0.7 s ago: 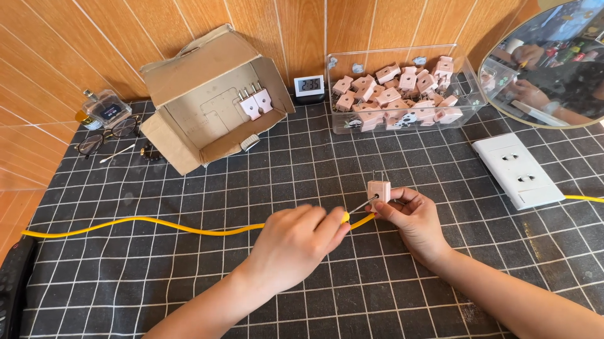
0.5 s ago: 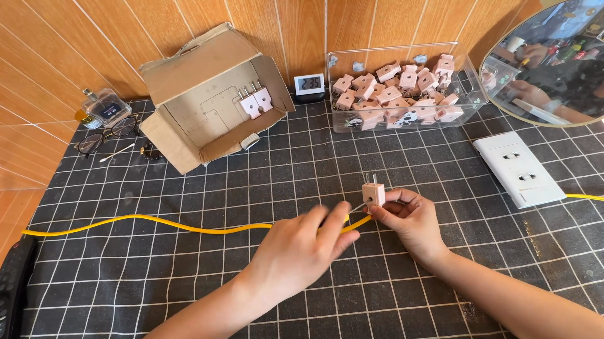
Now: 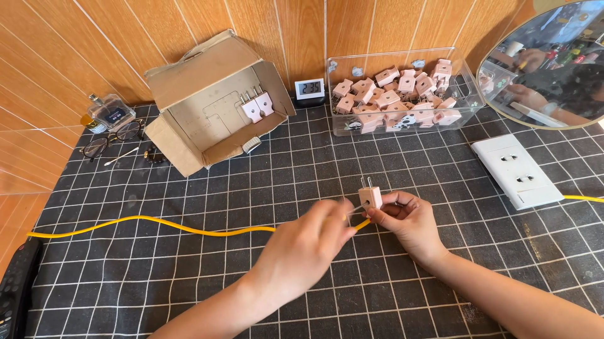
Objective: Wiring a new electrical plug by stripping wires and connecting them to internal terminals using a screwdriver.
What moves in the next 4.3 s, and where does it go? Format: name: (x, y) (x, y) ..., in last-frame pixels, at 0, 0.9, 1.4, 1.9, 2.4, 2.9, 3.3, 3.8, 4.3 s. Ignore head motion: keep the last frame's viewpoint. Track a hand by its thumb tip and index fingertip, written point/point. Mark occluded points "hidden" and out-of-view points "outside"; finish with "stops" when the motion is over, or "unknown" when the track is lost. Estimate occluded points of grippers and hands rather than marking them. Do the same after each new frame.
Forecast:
yellow-handled screwdriver: (347, 217) (338, 216) (344, 218) (337, 215) (342, 216) (334, 209) (339, 215) (339, 214) (333, 208)
pink plug with yellow cord: (370, 198) (373, 194) (371, 195) (371, 194) (373, 194) (384, 186) (384, 188) (382, 188) (387, 188)
left hand: (350, 225)/(341, 220) (350, 229)/(333, 213) (349, 230)/(339, 221) (348, 228)/(331, 209) (335, 225)/(341, 213) (334, 219)/(336, 201) (334, 213)/(335, 219) (337, 216)/(335, 216) (331, 211)/(338, 215)
right hand: (371, 213)/(374, 204) (373, 207)/(374, 202) (373, 208)/(374, 201) (373, 206)/(373, 201) (372, 206)/(371, 201) (382, 201)/(378, 186) (380, 202)/(377, 189) (380, 203)/(377, 190) (379, 204)/(390, 191)

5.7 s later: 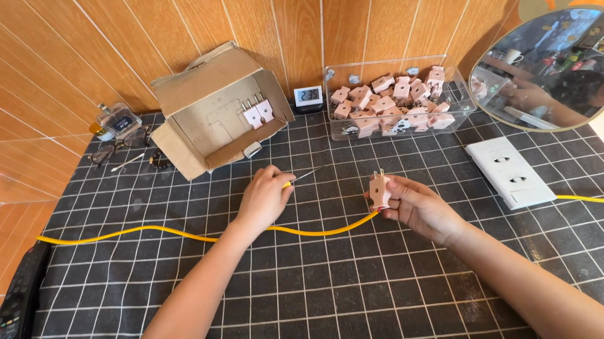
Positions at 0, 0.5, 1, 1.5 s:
pink plug with yellow cord: (379, 191) (394, 199) (352, 222) (343, 215)
white power strip: (510, 172) (510, 172) (510, 172) (385, 203)
left hand: (291, 189)/(294, 180) (366, 255)/(369, 230) (353, 230)/(353, 218) (344, 223)/(344, 210)
right hand: (387, 182)/(370, 178) (395, 196)/(384, 196) (429, 178)/(494, 138) (391, 235)/(398, 197)

